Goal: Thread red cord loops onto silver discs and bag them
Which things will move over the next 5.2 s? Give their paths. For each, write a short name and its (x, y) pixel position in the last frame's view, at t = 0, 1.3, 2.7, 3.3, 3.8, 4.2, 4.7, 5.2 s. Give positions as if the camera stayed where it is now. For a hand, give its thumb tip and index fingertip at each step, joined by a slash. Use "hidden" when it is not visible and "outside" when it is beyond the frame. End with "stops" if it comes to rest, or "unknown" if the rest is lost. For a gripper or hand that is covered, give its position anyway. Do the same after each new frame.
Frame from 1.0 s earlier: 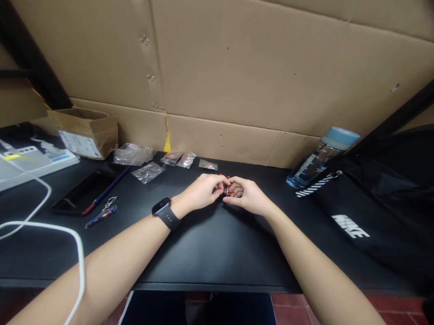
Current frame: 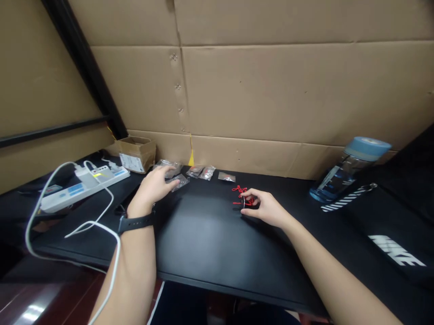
silver disc with red loop: (245, 203) (247, 210) (247, 214) (241, 210) (238, 203) (236, 203) (237, 200) (232, 199)
small clear plastic bag: (178, 181) (235, 202) (235, 203) (234, 200) (234, 199) (232, 198) (235, 205) (232, 206)
left hand: (179, 181)/(177, 170) (231, 228)/(239, 218) (235, 236)/(245, 222) (234, 236)/(245, 223) (230, 228)/(242, 214) (229, 227)/(241, 213) (226, 226)/(236, 219) (224, 204)/(224, 205)
right hand: (242, 211)/(242, 198) (248, 216)/(248, 207) (249, 221)/(243, 216) (244, 215)/(246, 210) (242, 212)/(243, 206) (241, 210)/(242, 204) (239, 205)/(238, 201) (239, 208)/(240, 208)

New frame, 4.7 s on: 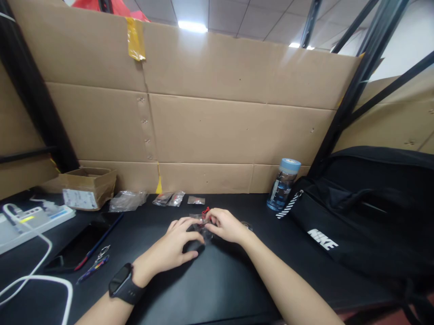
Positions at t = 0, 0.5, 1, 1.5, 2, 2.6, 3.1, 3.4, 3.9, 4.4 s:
silver disc with red loop: (204, 222) (200, 222) (200, 225) (198, 227) (196, 227) (192, 226) (190, 227) (207, 198) (202, 201) (197, 196)
small clear plastic bag: (202, 227) (199, 228) (200, 224) (198, 226) (196, 226) (192, 226) (190, 227) (207, 198) (201, 200) (196, 197)
left hand: (195, 252)/(204, 242) (192, 228)/(192, 229) (193, 225)/(191, 233) (190, 225)/(189, 224) (189, 223)/(195, 219) (189, 223)/(193, 220) (177, 225)/(186, 220) (175, 224)/(181, 217) (178, 225)/(185, 217) (180, 215)/(183, 210)
right hand: (207, 226)/(206, 222) (207, 230)/(208, 229) (209, 224)/(211, 230) (206, 227)/(201, 221) (205, 226)/(195, 229) (196, 239)/(191, 224) (199, 230)/(190, 229) (215, 199)/(208, 198) (199, 205)/(201, 198) (201, 199)/(200, 196)

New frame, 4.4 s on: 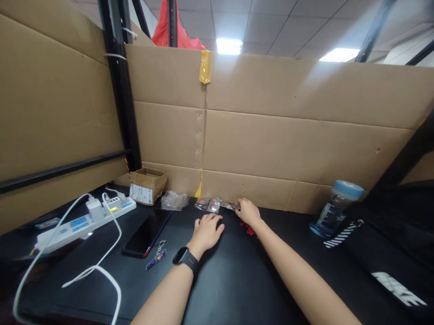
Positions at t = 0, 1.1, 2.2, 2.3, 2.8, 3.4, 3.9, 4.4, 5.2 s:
silver disc with red loop: (233, 207) (243, 209) stops
small clear plastic bag: (232, 207) (243, 209) stops
silver disc: hidden (285, 250) (280, 229) (276, 228) (265, 226) (263, 227) (259, 226) (256, 225) (250, 226)
red cord loop: hidden hidden (265, 231) (263, 231) (259, 229) stops
left hand: (222, 225)/(223, 219) (220, 229)/(220, 224) (268, 233)/(267, 236) (265, 232)/(262, 234) (260, 227)/(261, 229) (259, 227)/(259, 229) (256, 227)/(257, 230) (258, 234)/(262, 218) (258, 233)/(256, 223)
right hand: (238, 210)/(236, 207) (291, 257)/(281, 242) (284, 243)/(275, 224) (281, 243)/(272, 221) (271, 239)/(265, 217) (268, 241)/(263, 220) (262, 240)/(260, 219) (262, 230)/(262, 224) (264, 224)/(264, 228)

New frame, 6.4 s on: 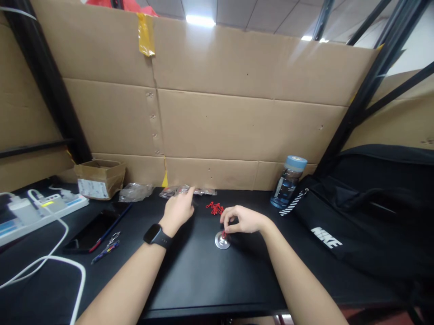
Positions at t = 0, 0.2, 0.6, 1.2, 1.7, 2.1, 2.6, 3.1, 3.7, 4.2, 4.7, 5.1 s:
silver disc: (246, 225) (246, 225) (246, 223) (244, 215) (241, 212) (231, 203) (224, 202) (223, 204) (222, 205) stops
red cord loop: hidden hidden hidden (226, 221) (227, 223) (226, 210) (223, 205) (217, 206) stops
left hand: (190, 204)/(195, 188) (200, 209)/(191, 188) (219, 214)/(226, 211) (224, 219)/(220, 221) (226, 222)/(228, 223) (223, 209)/(223, 211) (221, 206)/(222, 208) stops
right hand: (227, 231)/(226, 231) (243, 228)/(236, 212) (248, 234)/(240, 219) (243, 228)/(236, 213) (239, 224)/(234, 208) (230, 214)/(228, 199) (225, 216)/(223, 196) (224, 219)/(221, 199) (222, 218)/(219, 200) (220, 219)/(218, 197) (221, 203)/(219, 197) (220, 206)/(219, 198)

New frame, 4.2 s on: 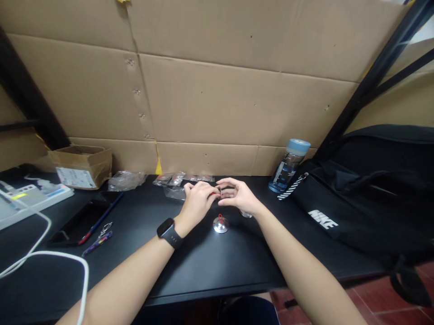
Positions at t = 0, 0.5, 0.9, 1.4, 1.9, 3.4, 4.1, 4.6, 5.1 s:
silver disc: (220, 191) (220, 194) (219, 194) (219, 192) (217, 193) (214, 193) (221, 195) (221, 200) (222, 204)
left hand: (217, 193)/(219, 196) (218, 193)/(221, 195) (217, 193)/(219, 195) (218, 192)/(220, 191) (217, 194)/(218, 196) (220, 200)/(218, 187) (200, 185)/(203, 179) (181, 173)/(182, 175) (184, 192)/(182, 189)
right hand: (220, 206)/(217, 184) (220, 190)/(217, 184) (219, 193)/(218, 185) (220, 189)/(220, 183) (218, 192)/(217, 186) (222, 191)/(221, 193) (225, 193)/(225, 195) (225, 196)/(225, 198) (224, 200)/(224, 201)

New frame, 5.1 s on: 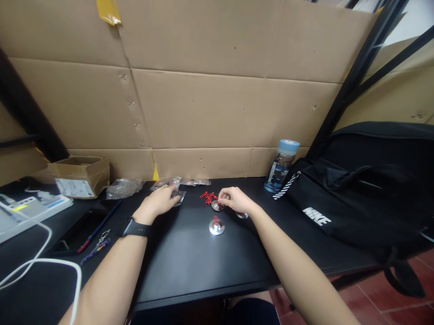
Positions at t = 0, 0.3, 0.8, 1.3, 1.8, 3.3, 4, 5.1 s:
small clear plastic bag: (178, 197) (196, 207) (204, 197) (203, 193) (202, 195) (203, 202) (201, 212) (202, 207)
left hand: (179, 196)/(178, 193) (193, 201)/(195, 199) (196, 213)/(210, 209) (198, 209)/(208, 206) (206, 212)/(209, 203) (202, 219)/(205, 204) (195, 207)/(203, 200) (203, 216)/(208, 198)
right hand: (219, 202)/(219, 203) (217, 203)/(218, 204) (216, 207)/(215, 206) (216, 211)/(213, 205) (216, 208)/(213, 208) (221, 200)/(220, 202) (222, 198)/(222, 199) (210, 206)/(211, 205)

